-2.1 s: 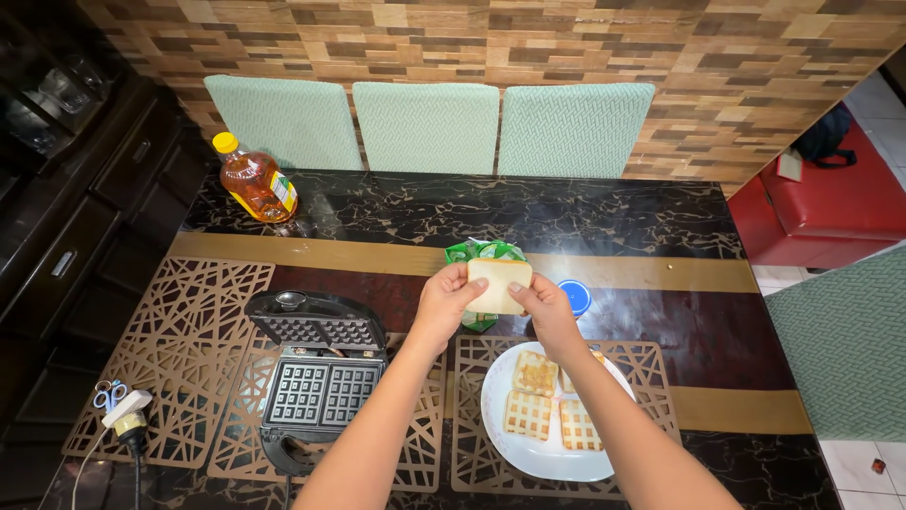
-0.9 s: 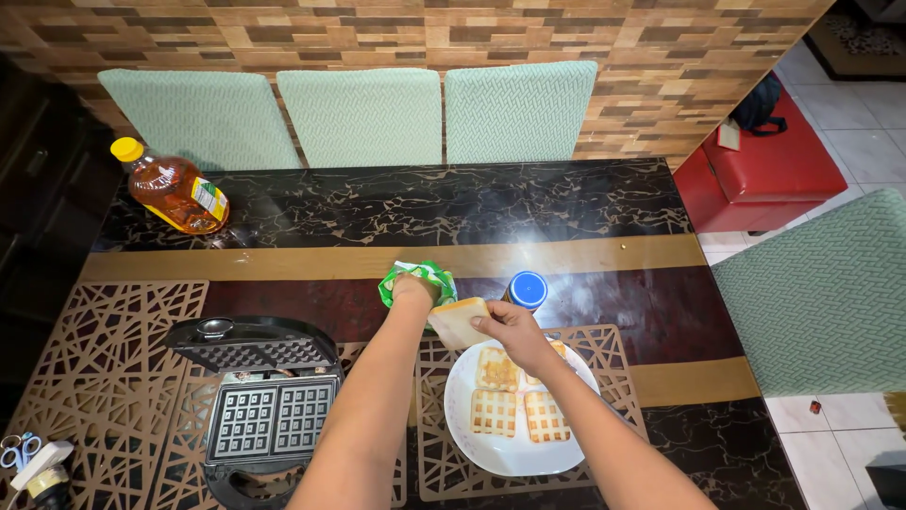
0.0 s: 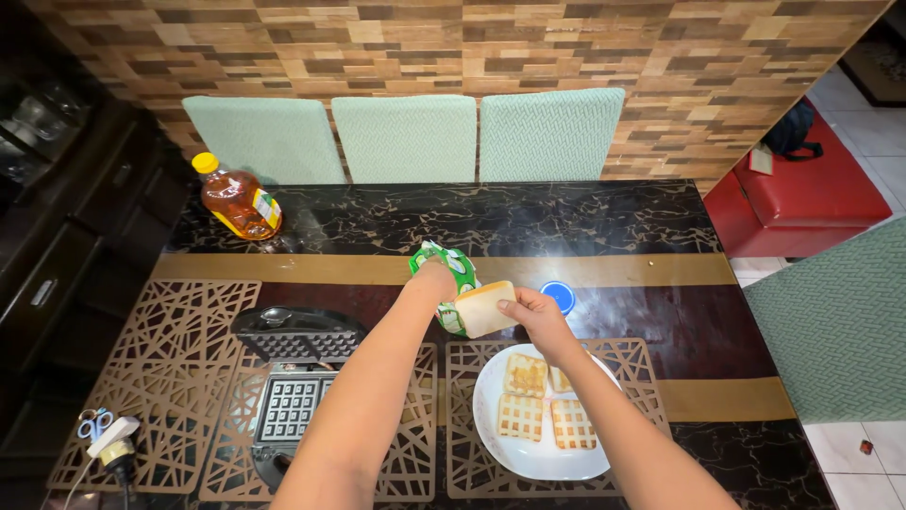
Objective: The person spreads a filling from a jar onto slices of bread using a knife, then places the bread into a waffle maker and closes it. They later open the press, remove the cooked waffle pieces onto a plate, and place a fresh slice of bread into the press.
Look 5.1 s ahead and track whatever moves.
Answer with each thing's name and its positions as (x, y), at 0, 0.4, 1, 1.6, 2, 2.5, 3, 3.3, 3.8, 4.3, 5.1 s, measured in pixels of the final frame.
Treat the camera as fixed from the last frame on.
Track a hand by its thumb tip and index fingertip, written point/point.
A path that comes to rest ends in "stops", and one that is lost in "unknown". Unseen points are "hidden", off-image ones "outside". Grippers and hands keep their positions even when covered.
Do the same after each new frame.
slice of white bread: (486, 309) (482, 312) (484, 303) (479, 291) (474, 294) (469, 298) (468, 308) (474, 317) (483, 352) (495, 388) (500, 420)
left hand: (453, 292)/(448, 286) (434, 292)/(433, 288) (451, 258)/(458, 256) (455, 295)/(459, 288) (448, 296)/(451, 290) (442, 299)/(446, 291) (439, 311)/(445, 306) (442, 324)/(446, 316) (451, 360)/(456, 351) (463, 396)/(469, 383) (466, 428)/(472, 415)
right hand: (503, 304)/(492, 299) (499, 309)/(488, 303) (501, 299)/(491, 292) (498, 289)/(489, 282) (504, 296)/(497, 287) (501, 300)/(493, 292) (502, 310)/(495, 301) (506, 321)/(498, 312) (517, 356)/(508, 343) (531, 395)/(522, 381) (536, 425)/(525, 407)

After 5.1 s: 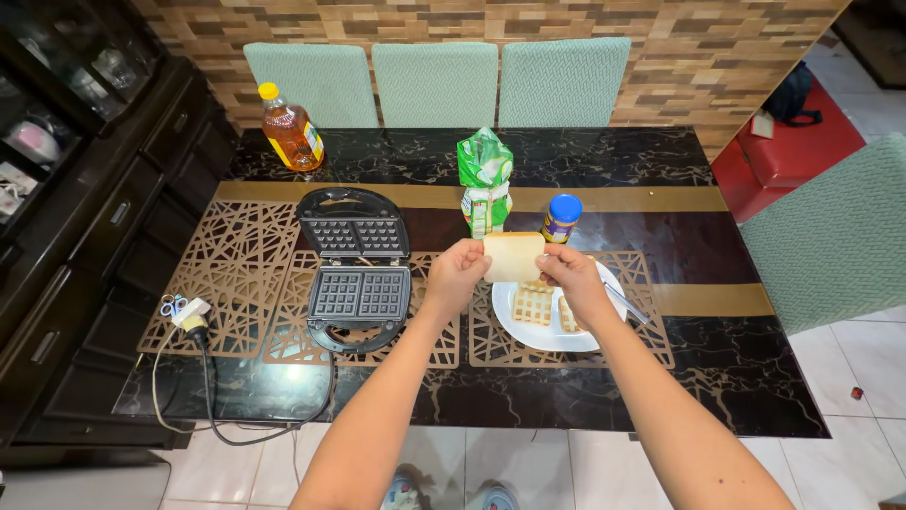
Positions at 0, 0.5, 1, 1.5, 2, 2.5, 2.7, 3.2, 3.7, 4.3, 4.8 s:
slice of white bread: (514, 256) (502, 271) (480, 276) (445, 273) (400, 271) (358, 263) (343, 261) (321, 260) (307, 257) stops
left hand: (488, 257)/(492, 251) (474, 275)/(479, 269) (454, 278)/(459, 272) (418, 275)/(422, 269) (374, 272)/(379, 267) (331, 264)/(336, 260) (316, 263)/(321, 256) (291, 265)/(297, 258) (282, 261)/(279, 259) (285, 268)/(282, 257) (287, 271)/(285, 260)
right hand: (542, 260)/(533, 253) (529, 274)/(522, 266) (507, 280)/(505, 269) (470, 277)/(473, 274) (428, 274)/(430, 271) (384, 265)/(386, 263) (369, 264)/(372, 261) (346, 262)/(351, 260) (331, 259)/(336, 257) stops

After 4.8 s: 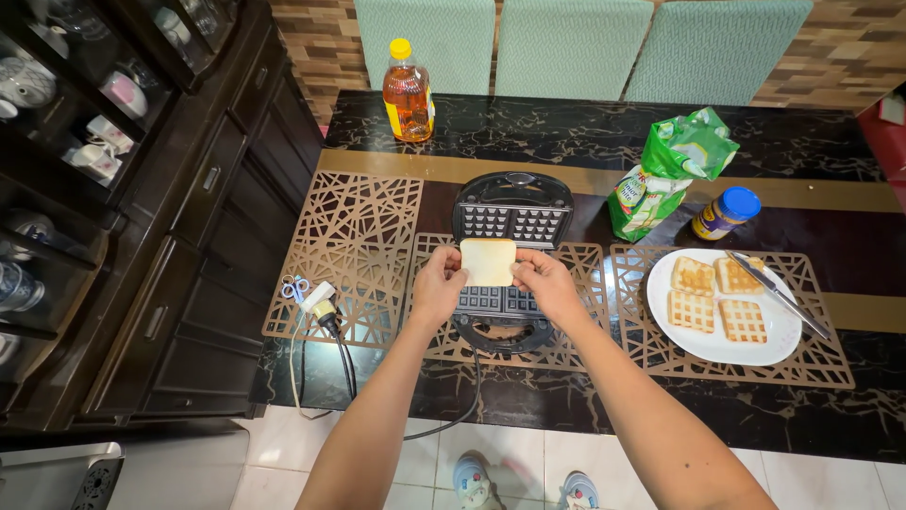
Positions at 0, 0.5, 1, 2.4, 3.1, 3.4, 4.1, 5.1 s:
slice of white bread: (487, 262) (483, 271) (483, 278) (484, 280) (483, 280) (483, 278) (485, 289) (485, 289)
left hand: (465, 271)/(460, 258) (462, 278)/(458, 267) (462, 286)/(460, 276) (472, 299)/(480, 285) (476, 303)/(485, 289) (482, 302)/(488, 286) (503, 271)/(503, 236) (547, 251)/(551, 210)
right hand: (514, 267)/(507, 258) (510, 281)/(507, 268) (505, 286)/(500, 277) (504, 306)/(497, 290) (505, 310)/(497, 291) (507, 311)/(500, 289) (515, 283)/(519, 246) (563, 262)/(575, 216)

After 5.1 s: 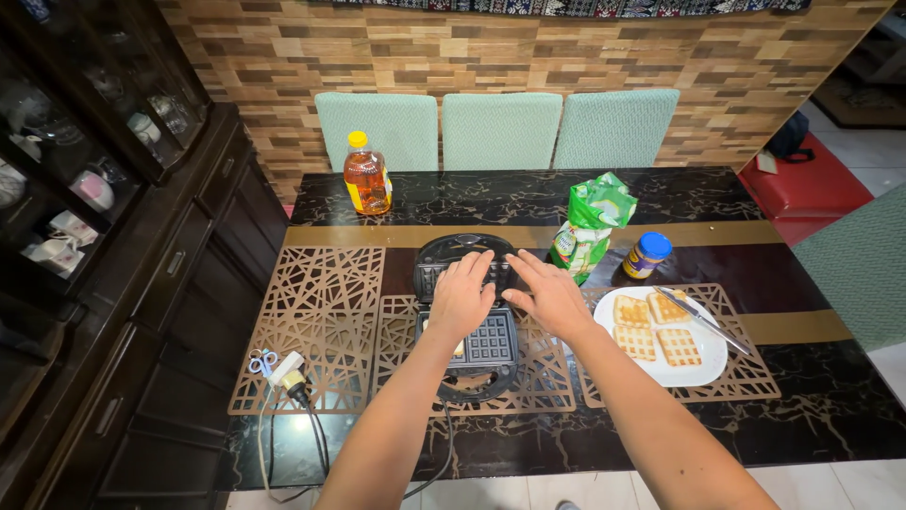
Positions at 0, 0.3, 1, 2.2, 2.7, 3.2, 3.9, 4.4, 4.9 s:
green plastic bread bag: (590, 227) (590, 227) (590, 227) (590, 227) (590, 227) (580, 237) (578, 240) (578, 245) (567, 251)
left hand: (491, 288)/(489, 253) (524, 279)/(522, 245) (594, 259)/(594, 227) (631, 241)/(633, 210) (609, 208)/(610, 206) (582, 236)/(582, 235) (592, 253)/(587, 246) (580, 254)/(574, 250) (568, 265)/(559, 258)
right hand: (506, 296)/(510, 256) (538, 287)/(542, 248) (607, 266)/(606, 228) (646, 256)/(643, 220) (652, 259)/(649, 224) (653, 261)/(649, 228) (628, 260)/(619, 236) (620, 260)/(614, 248) (618, 261)/(611, 250)

